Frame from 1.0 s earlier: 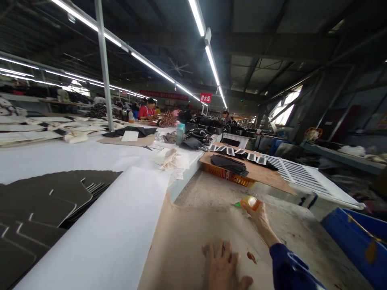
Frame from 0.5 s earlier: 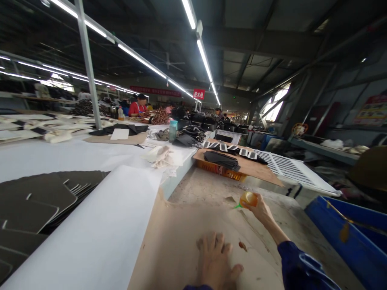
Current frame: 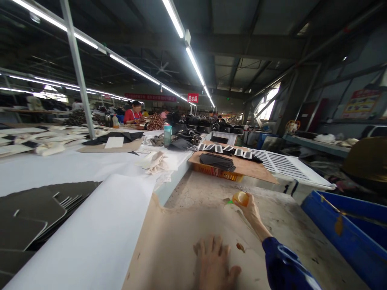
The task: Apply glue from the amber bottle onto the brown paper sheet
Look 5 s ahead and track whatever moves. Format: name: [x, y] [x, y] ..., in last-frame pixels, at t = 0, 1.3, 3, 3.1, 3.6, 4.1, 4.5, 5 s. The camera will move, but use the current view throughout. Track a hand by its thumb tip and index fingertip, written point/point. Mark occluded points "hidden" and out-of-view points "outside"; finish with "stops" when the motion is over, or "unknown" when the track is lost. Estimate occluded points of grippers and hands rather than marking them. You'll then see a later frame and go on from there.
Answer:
amber glue bottle with green nozzle: [240, 199] [241, 198] [257, 212] [259, 214] [286, 239] [264, 220] [252, 209] [251, 206]
right hand: [235, 199]/[244, 194] [236, 198]/[246, 193] [252, 216]/[259, 205] [254, 218]/[260, 206] [278, 248]/[282, 226] [261, 228]/[265, 211] [248, 216]/[254, 201] [247, 211]/[252, 199]

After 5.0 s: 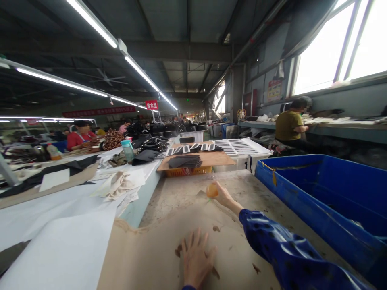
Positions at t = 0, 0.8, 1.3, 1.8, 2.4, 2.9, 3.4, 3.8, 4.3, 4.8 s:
amber glue bottle with green nozzle: [212, 191] [232, 202] [246, 209] [256, 213] [279, 230] [281, 237] [284, 246] [281, 240] [325, 265] [300, 250]
left hand: [212, 248]/[206, 234] [213, 247]/[207, 235] [213, 248]/[207, 235] [213, 248]/[207, 235] [213, 249]/[207, 235] [219, 255]/[207, 235] [224, 266]/[220, 241] outside/[280, 283] outside/[278, 282] outside/[279, 283]
right hand: [211, 197]/[212, 185] [231, 209]/[229, 196] [246, 220]/[242, 202] [253, 225]/[251, 205] [277, 244]/[271, 219] unknown

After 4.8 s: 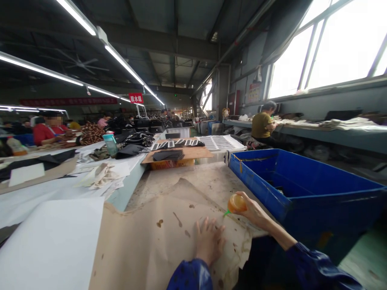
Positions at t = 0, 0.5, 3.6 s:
amber glue bottle with green nozzle: [236, 204] [259, 214] [281, 242]
brown paper sheet with white backing: [158, 238] [158, 238] [170, 231]
left hand: [225, 238]/[225, 227] [225, 238]/[225, 227] outside
right hand: [234, 209]/[236, 195] [254, 222]/[254, 204] [279, 247]/[282, 225]

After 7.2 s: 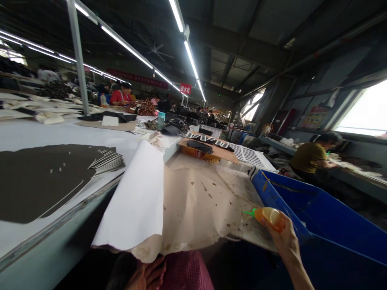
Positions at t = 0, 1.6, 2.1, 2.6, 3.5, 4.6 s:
amber glue bottle with green nozzle: [269, 218] [270, 240] [265, 236] [266, 230] [253, 241] [231, 249]
right hand: [261, 218]/[274, 212] [267, 235]/[279, 236] [260, 234]/[272, 229] [257, 229]/[274, 222] [246, 242]/[259, 230] [227, 252]/[237, 235]

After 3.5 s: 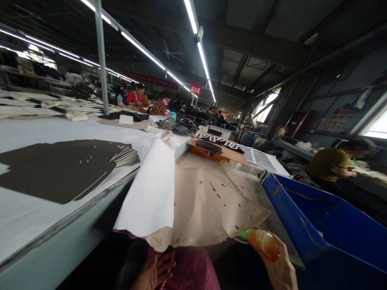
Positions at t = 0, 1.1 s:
amber glue bottle with green nozzle: [263, 244] [240, 249]
right hand: [257, 244]/[270, 234] [236, 251]/[247, 237]

